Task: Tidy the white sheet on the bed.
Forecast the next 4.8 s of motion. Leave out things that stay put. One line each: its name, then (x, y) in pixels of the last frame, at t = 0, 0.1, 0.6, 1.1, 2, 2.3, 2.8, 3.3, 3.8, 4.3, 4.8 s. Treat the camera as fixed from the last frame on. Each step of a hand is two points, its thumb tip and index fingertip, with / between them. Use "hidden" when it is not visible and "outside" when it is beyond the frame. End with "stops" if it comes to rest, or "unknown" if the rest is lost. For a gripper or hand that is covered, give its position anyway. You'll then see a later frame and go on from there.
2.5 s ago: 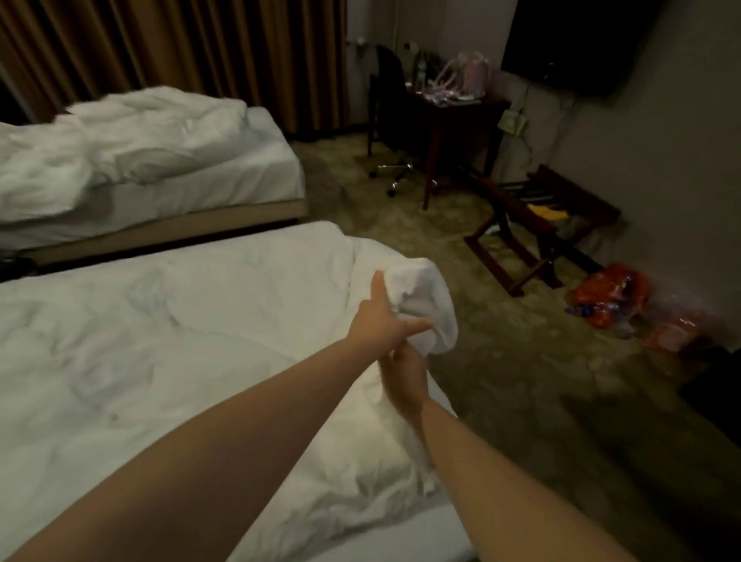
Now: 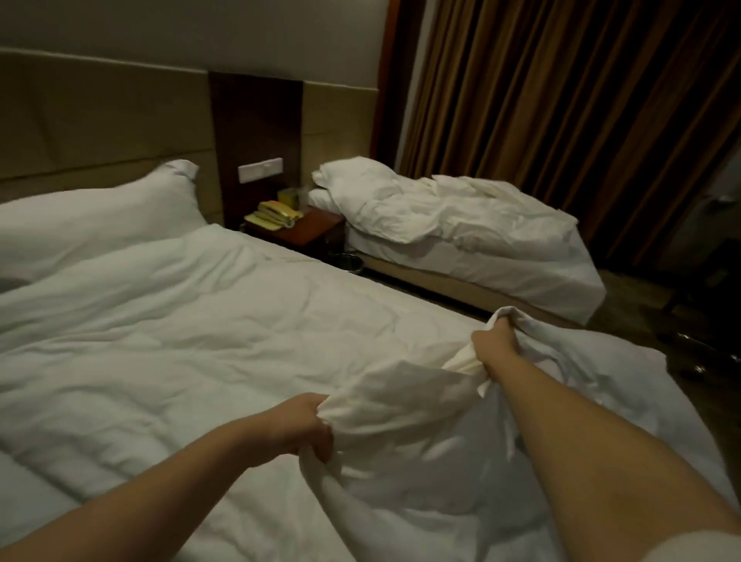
white duvet: (336, 394) (305, 387) (238, 358) (212, 355) (219, 369) (219, 369) (219, 369) (238, 400) (216, 398) (322, 447) (323, 419)
left hand: (320, 456)/(348, 437) (267, 426)/(293, 409) (46, 301)/(92, 287) outside (42, 293)/(51, 268) (116, 348)/(127, 313) (267, 424)/(271, 393) (310, 414)/(307, 388) (310, 420)/(309, 391) outside/(499, 519) outside
right hand: (479, 337)/(496, 324) (430, 314)/(448, 301) (238, 239)/(256, 230) (133, 215)/(155, 211) (93, 294)/(120, 280) (189, 362)/(218, 342) (315, 427)/(354, 423) (347, 423)/(389, 446) (358, 436)/(357, 430) outside outside

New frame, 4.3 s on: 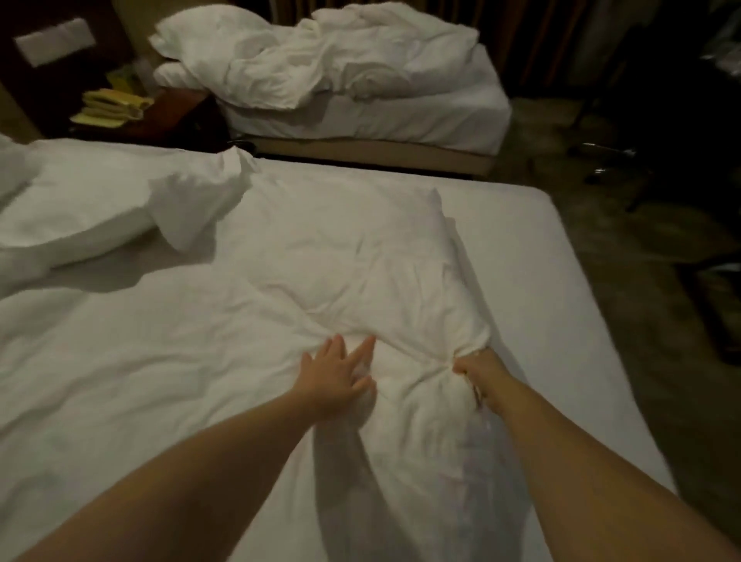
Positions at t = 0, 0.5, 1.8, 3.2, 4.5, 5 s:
white duvet: (243, 336) (235, 312) (235, 312) (210, 320) (200, 316) (186, 318)
left hand: (373, 373)/(369, 332) (175, 533)/(179, 455) outside outside outside outside
right hand: (452, 372)/(456, 360) (268, 485)/(298, 417) outside outside outside outside

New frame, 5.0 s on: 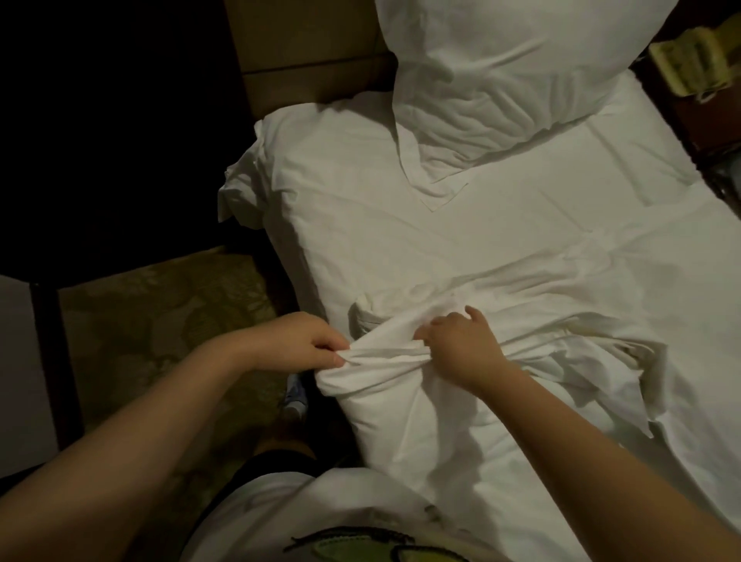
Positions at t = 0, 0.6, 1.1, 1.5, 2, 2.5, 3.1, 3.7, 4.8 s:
white duvet: (567, 394) (559, 397) (589, 456) (620, 434) (601, 416) (543, 390) (546, 377) (538, 368) (539, 391)
left hand: (343, 358)/(344, 366) (382, 361)/(369, 306) (460, 405)/(453, 406) (539, 416)/(531, 415) (480, 336)/(469, 320) (435, 315)/(428, 306) (415, 258)/(398, 273) (380, 283)/(369, 291) (352, 298)/(333, 295)
right hand: (431, 341)/(410, 331) (459, 328)/(457, 324) (534, 362)/(509, 332) (689, 348)/(693, 340) (629, 299)/(623, 288) (456, 302)/(464, 322) (509, 264)/(512, 259) (424, 329)/(422, 287) (430, 290)/(433, 277)

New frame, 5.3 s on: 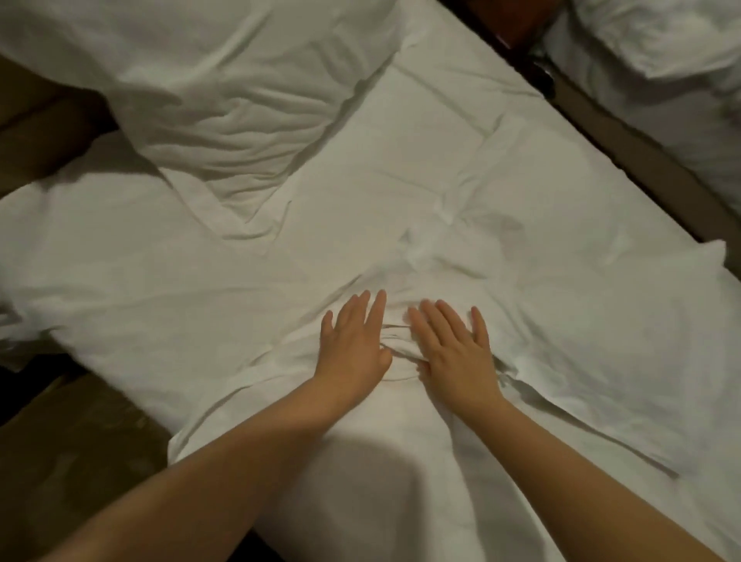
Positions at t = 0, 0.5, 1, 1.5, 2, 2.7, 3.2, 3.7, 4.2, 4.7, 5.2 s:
white duvet: (509, 394) (527, 384) (570, 406) (534, 328) (527, 382) (527, 382) (527, 382) (527, 382) (572, 386) (573, 382) (606, 426)
left hand: (386, 337)/(379, 281) (485, 323)/(511, 280) (540, 311)/(556, 261) (459, 179)/(442, 165) (512, 234)/(521, 190) outside/(557, 532) outside outside outside outside outside
right hand: (427, 359)/(416, 309) (571, 399)/(616, 416) (601, 318)/(623, 313) (556, 191)/(580, 157) (543, 247)/(563, 226) outside outside outside outside outside outside

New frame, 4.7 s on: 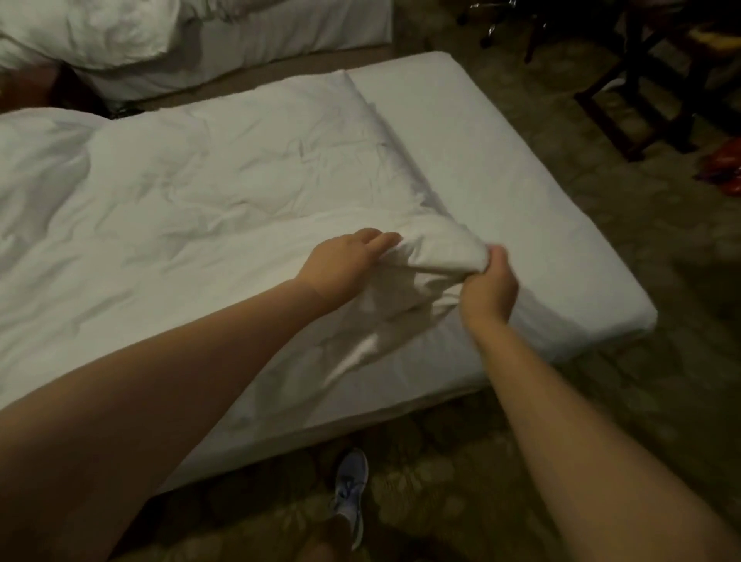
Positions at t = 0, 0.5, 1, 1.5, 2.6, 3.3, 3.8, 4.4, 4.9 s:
white duvet: (197, 232) (250, 228) (238, 223) (256, 206) (259, 216) (238, 258) (226, 261) (231, 270) (249, 264)
left hand: (370, 263)/(393, 235) (447, 285)/(474, 254) (414, 241)/(433, 202) (445, 227)/(451, 187) (467, 268)/(473, 251) (381, 415)/(401, 340) (346, 372)/(375, 336) (359, 403)/(388, 359) (438, 399)/(444, 340)
right hand: (480, 261)/(475, 248) (500, 308)/(509, 290) (478, 291)/(487, 278) (495, 258)/(503, 246) (461, 382)/(451, 390) (484, 358)/(463, 352) (487, 345)/(484, 344) (487, 345)/(505, 353) (454, 396)/(498, 358)

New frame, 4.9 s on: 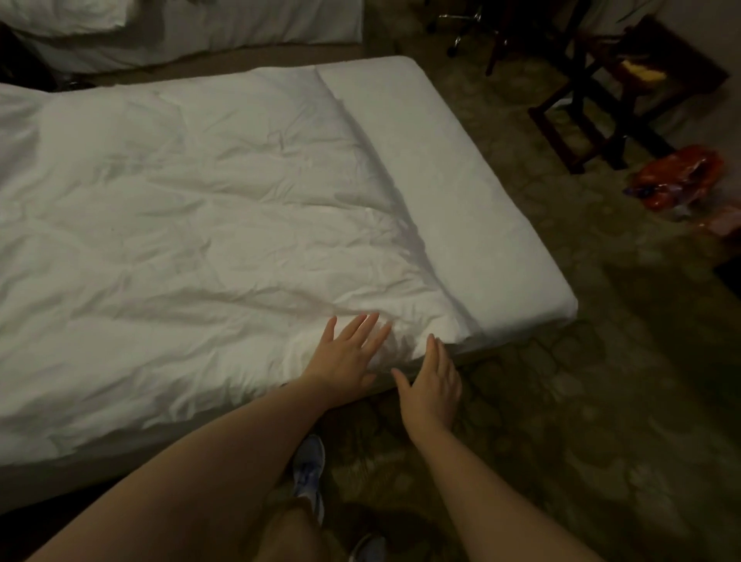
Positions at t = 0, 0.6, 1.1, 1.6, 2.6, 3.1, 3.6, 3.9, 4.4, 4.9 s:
left hand: (381, 369)/(388, 317) (454, 230)/(465, 190) (636, 133)/(629, 94) (616, 28)/outside outside outside outside outside outside outside
right hand: (396, 367)/(435, 334) (491, 195)/(508, 172) (681, 86)/(673, 69) outside outside outside outside outside outside outside

